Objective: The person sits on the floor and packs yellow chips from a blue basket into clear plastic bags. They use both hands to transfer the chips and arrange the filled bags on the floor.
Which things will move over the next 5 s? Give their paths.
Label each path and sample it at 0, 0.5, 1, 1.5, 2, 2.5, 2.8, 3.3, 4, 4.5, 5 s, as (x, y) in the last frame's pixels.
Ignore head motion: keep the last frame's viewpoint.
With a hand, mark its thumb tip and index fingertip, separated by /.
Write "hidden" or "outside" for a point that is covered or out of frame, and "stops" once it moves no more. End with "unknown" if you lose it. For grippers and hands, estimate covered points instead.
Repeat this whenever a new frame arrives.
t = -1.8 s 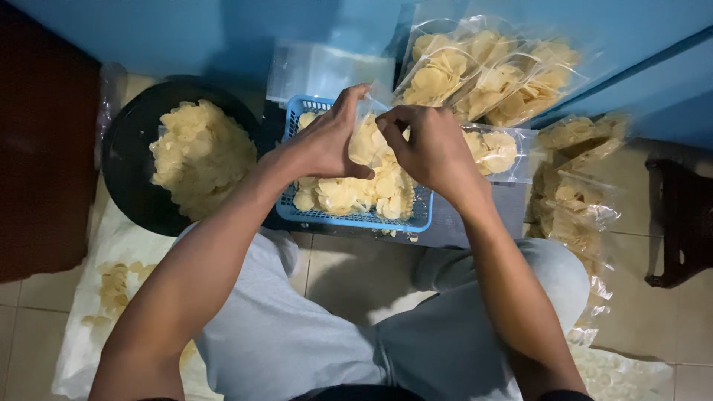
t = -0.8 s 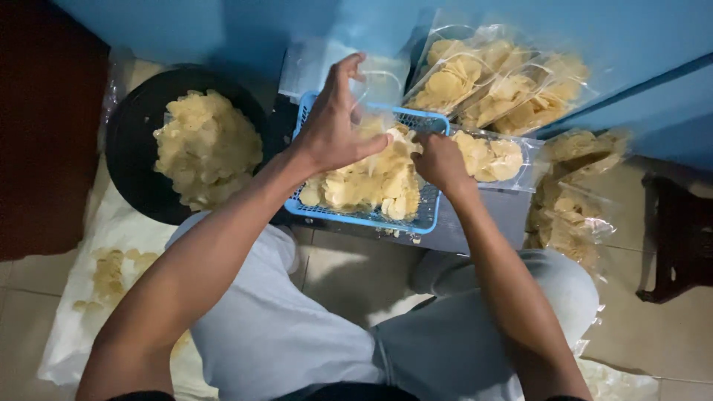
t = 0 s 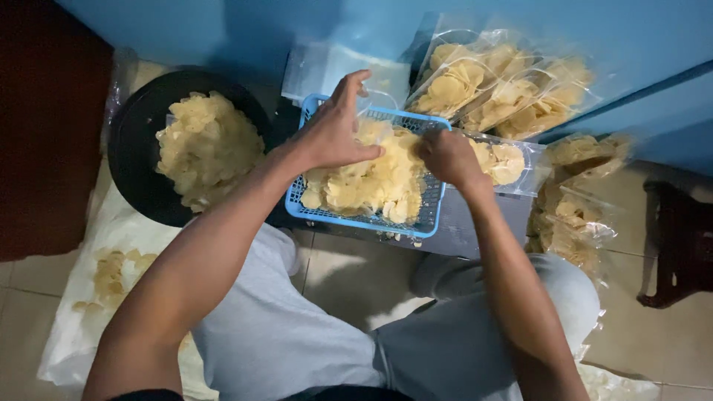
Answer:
clear plastic bag of chips: (372, 127) (386, 139) (388, 137) (388, 139) (388, 137) (392, 137) (393, 139) (374, 129) (366, 122) (371, 127) (371, 128)
handful of yellow chips: hidden (439, 100) (434, 91) (423, 107) (414, 118) (407, 116) hidden hidden hidden hidden hidden
left hand: (383, 154)/(369, 76) (386, 170)/(389, 85) (391, 170)/(394, 85) (391, 171)/(393, 87) (390, 174)/(394, 91) (389, 172)/(396, 89) (393, 174)/(396, 89) (379, 166)/(372, 75) (370, 151)/(363, 66) (373, 160)/(369, 73) (374, 166)/(370, 73)
right hand: (420, 145)/(426, 154) (442, 100)/(451, 112) (433, 96)/(439, 114) (433, 107)/(439, 125) (427, 116)/(433, 130) (419, 122)/(425, 131) (412, 123)/(414, 139) (424, 151)/(422, 161) (379, 159)/(388, 156) (404, 146)/(408, 161) (390, 159)/(388, 164)

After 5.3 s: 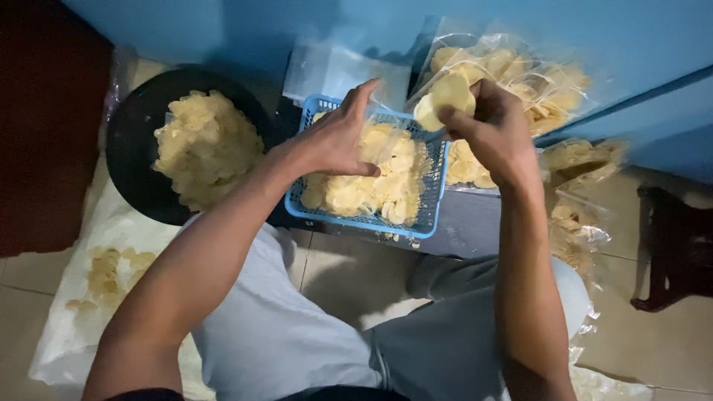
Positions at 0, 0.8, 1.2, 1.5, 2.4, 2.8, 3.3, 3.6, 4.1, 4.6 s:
handful of yellow chips: hidden hidden hidden hidden (428, 124) (411, 120) (420, 114) (417, 118) hidden hidden
left hand: (379, 168)/(382, 77) (384, 176)/(388, 81) (375, 165)/(380, 77) (379, 173)/(383, 81) (386, 173)/(395, 82) stops
right hand: (439, 111)/(454, 105) (407, 116)/(408, 112) (399, 181)/(411, 170) (376, 192)/(390, 171) (431, 121)/(436, 126) (419, 111)/(431, 131) (428, 101)/(443, 138) (424, 113)/(432, 131) (413, 112)/(413, 136) (419, 123)/(409, 123)

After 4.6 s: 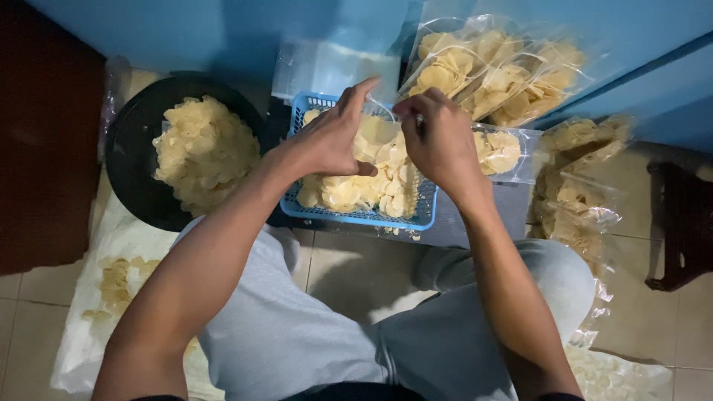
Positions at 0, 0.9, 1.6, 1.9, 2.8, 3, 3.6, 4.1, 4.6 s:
clear plastic bag of chips: (377, 131) (378, 130) (353, 133) (351, 132) (378, 148) stops
left hand: (376, 176)/(380, 76) (387, 168)/(374, 78) (361, 170)/(343, 83) (358, 168)/(345, 83) (376, 183)/(381, 95) (376, 182)/(382, 95) (378, 185)/(388, 97) (383, 184)/(386, 95) (376, 188)/(383, 96)
right hand: (406, 114)/(396, 115) (491, 56)/(440, 82) (383, 167)/(389, 133) (397, 145)/(402, 156) (402, 117)/(429, 135) (408, 123)/(426, 131) (405, 109)/(411, 117) (384, 114)/(408, 108) (436, 93)/(434, 107)

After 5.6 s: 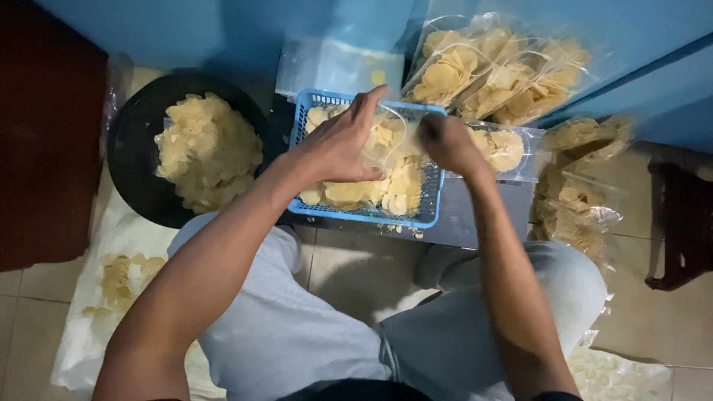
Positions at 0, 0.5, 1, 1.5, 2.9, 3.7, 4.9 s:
handful of yellow chips: hidden (417, 111) (399, 122) hidden hidden hidden hidden
left hand: (379, 173)/(389, 87) (389, 181)/(392, 89) (384, 176)/(393, 88) (384, 181)/(395, 89) (375, 180)/(376, 85) (385, 187)/(394, 100) (380, 177)/(369, 80)
right hand: (421, 134)/(420, 129) (423, 100)/(434, 92) (408, 122)/(412, 115) (419, 132)/(405, 113) (440, 117)/(447, 113) (411, 133)/(413, 123) (407, 193)/(408, 172)

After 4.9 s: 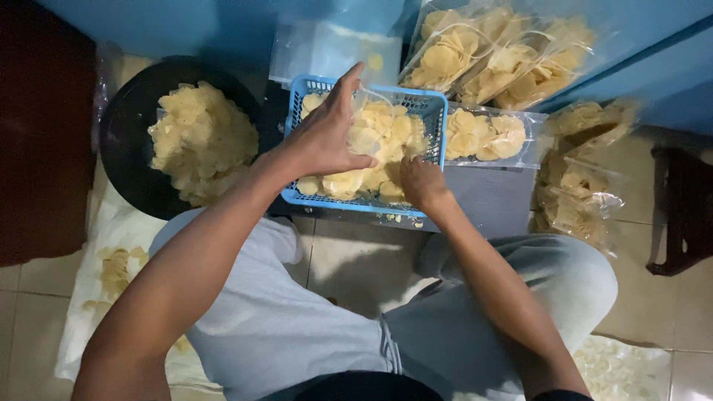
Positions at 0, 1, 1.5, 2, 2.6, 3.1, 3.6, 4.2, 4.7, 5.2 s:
clear plastic bag of chips: (369, 127) (381, 132) (381, 134) (381, 130) (369, 117) (364, 118) (378, 129) (381, 131) stops
handful of yellow chips: hidden (425, 92) (410, 104) hidden hidden hidden hidden hidden hidden hidden
handful of yellow chips: hidden hidden hidden hidden hidden hidden (433, 101) (417, 104) (402, 125) hidden
left hand: (376, 166)/(362, 63) (378, 171)/(378, 88) (376, 174)/(378, 88) (380, 175)/(380, 88) (374, 154)/(358, 64) (369, 155)/(355, 65) (379, 174)/(373, 78) (385, 174)/(384, 82) stops
right hand: (406, 181)/(405, 160) (413, 98)/(432, 109) (423, 111)/(425, 95) (408, 116)/(407, 111) (392, 175)/(395, 170) (403, 171)/(399, 161) (435, 90)/(440, 95) (418, 88)/(419, 103) (412, 104)/(407, 111) (410, 91)/(413, 104)

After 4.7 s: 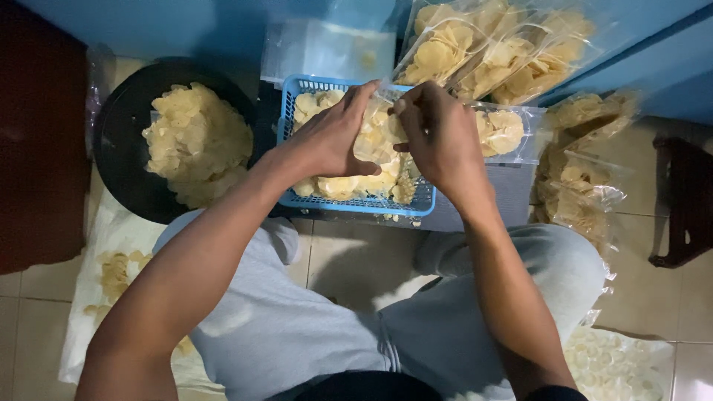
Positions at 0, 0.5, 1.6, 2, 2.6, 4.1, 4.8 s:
clear plastic bag of chips: (377, 130) (379, 130) (305, 95) (325, 106) (367, 126) (357, 121) (370, 118)
left hand: (378, 172)/(379, 82) (379, 172)/(380, 82) (336, 122)/(272, 24) (352, 138)/(295, 43) (387, 158)/(340, 80) (359, 158)/(344, 69) (368, 150)/(360, 70)
right hand: (406, 104)/(401, 111) (403, 91)/(407, 103) (323, 184)/(336, 163) (373, 162)/(365, 161) (403, 89)/(410, 75) (411, 134)/(427, 130) (404, 122)/(409, 122)

